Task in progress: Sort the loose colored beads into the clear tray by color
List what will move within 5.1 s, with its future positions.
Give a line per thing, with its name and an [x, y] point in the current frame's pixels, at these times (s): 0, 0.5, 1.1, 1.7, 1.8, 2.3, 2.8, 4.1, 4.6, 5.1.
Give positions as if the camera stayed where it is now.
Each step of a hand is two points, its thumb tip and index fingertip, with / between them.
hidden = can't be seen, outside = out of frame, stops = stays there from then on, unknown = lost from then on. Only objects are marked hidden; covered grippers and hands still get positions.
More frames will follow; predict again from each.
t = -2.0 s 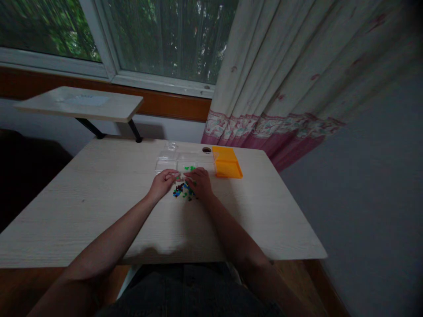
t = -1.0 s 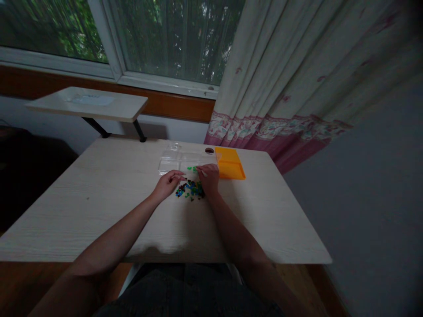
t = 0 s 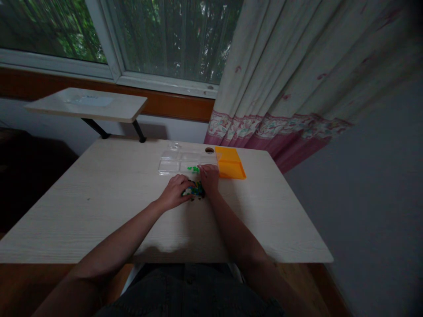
small green bead: hidden hidden [183, 174] [184, 175] [184, 175] [185, 175] [193, 171] hidden hidden hidden
left hand: [193, 196]/[195, 187] [194, 191]/[195, 188] [182, 174]/[182, 175] [183, 175]/[182, 176] [182, 175]/[183, 176] [182, 175]/[182, 176] [181, 174]/[184, 174] [195, 198]/[196, 186] [189, 200]/[190, 189] [187, 196]/[189, 192]
right hand: [200, 167]/[198, 167] [200, 167]/[198, 168] [194, 171]/[192, 171] [187, 177]/[185, 175] [187, 177]/[185, 175] [188, 177]/[185, 175] [194, 171]/[192, 170] [201, 167]/[198, 167] stops

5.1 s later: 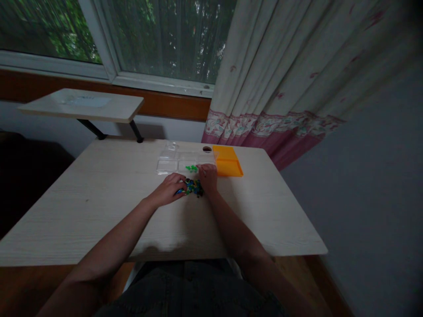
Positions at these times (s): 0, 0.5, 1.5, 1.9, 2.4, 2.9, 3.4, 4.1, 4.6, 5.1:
small green bead: hidden hidden [183, 177] [197, 169] hidden hidden hidden hidden hidden hidden
left hand: [186, 194]/[187, 191] [189, 190]/[189, 190] [180, 175]/[181, 179] [176, 173]/[180, 173] [180, 177]/[183, 177] [190, 197]/[191, 190] [191, 195]/[190, 190] [191, 191]/[190, 190] [180, 174]/[180, 177] [182, 176]/[182, 180]
right hand: [199, 166]/[196, 167] [200, 167]/[197, 167] [185, 180]/[183, 178] [198, 169]/[196, 170] [199, 168]/[197, 166] [201, 166]/[199, 166] [200, 167]/[197, 167] [200, 167]/[198, 167] [189, 176]/[187, 175] [185, 180]/[183, 177]

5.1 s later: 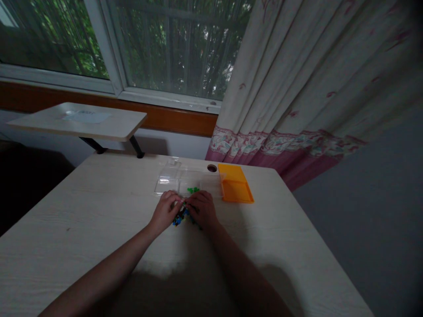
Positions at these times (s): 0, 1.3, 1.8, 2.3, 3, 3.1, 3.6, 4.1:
small green bead: [184, 201] [199, 186] hidden hidden hidden hidden hidden hidden
left hand: [183, 200]/[182, 204] [183, 201]/[187, 200] [189, 219]/[194, 211] [187, 216]/[191, 214] [189, 219]/[190, 213] [188, 218]/[189, 213] [188, 217]/[188, 212] [188, 215]/[187, 213]
right hand: [186, 205]/[184, 201] [204, 190]/[201, 184] [204, 190]/[201, 187] stops

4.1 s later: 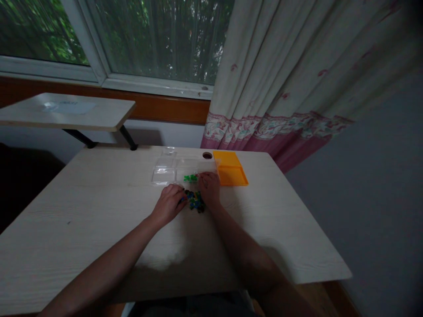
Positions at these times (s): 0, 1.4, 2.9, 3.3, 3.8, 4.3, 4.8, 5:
small green bead: hidden hidden hidden hidden [181, 199] [180, 189] stops
left hand: [187, 200]/[186, 199] [177, 186]/[179, 184] [175, 205]/[178, 202] [178, 203]/[178, 200] [181, 204]/[181, 201] [179, 190]/[175, 195] stops
right hand: [200, 177]/[197, 176] [201, 176]/[200, 175] [200, 176]/[197, 176] [200, 176]/[197, 176] [200, 176]/[197, 177] [193, 182]/[190, 182] [180, 194]/[179, 189] [180, 194]/[179, 191]

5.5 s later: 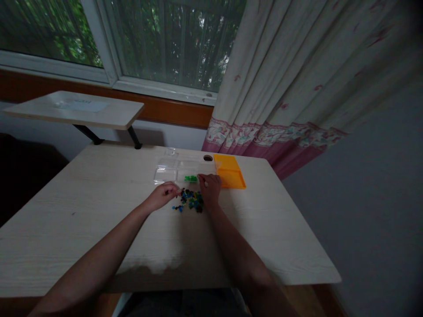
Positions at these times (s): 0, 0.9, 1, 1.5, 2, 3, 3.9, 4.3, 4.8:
left hand: [181, 191]/[179, 196] [186, 208]/[186, 198] [187, 206]/[186, 198] [184, 200]/[187, 198] [184, 201]/[186, 200] [181, 189]/[181, 190] [178, 184]/[181, 188] [179, 185]/[182, 188] [183, 191]/[184, 190]
right hand: [200, 176]/[199, 175] [201, 177]/[198, 176] [201, 177]/[198, 176] [201, 177]/[197, 177] [201, 177]/[198, 177] [194, 182]/[192, 181] [196, 180]/[194, 179] [199, 176]/[198, 173] [208, 175]/[203, 173]

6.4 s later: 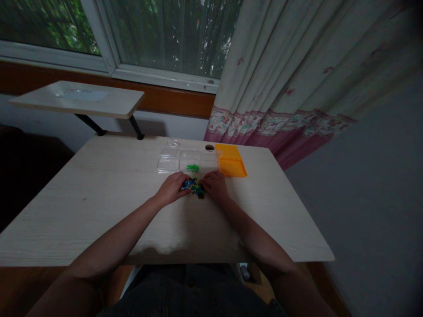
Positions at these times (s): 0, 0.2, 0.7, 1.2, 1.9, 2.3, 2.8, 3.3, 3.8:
small green bead: hidden hidden hidden hidden [190, 183] [186, 176] [186, 175] [186, 168] [186, 167]
left hand: [192, 191]/[190, 181] [191, 190]/[190, 181] [191, 189]/[191, 181] [191, 186]/[192, 181] [190, 184]/[190, 183] [184, 176]/[185, 177] [185, 175]/[185, 175] [185, 169]/[184, 168] [183, 169]/[183, 168]
right hand: [202, 182]/[200, 182] [201, 181]/[199, 179] [198, 181]/[197, 179] [196, 180]/[195, 181] [195, 184]/[192, 181] [202, 181]/[199, 182] [213, 170]/[209, 174] [212, 170]/[208, 174] [207, 189]/[207, 188]

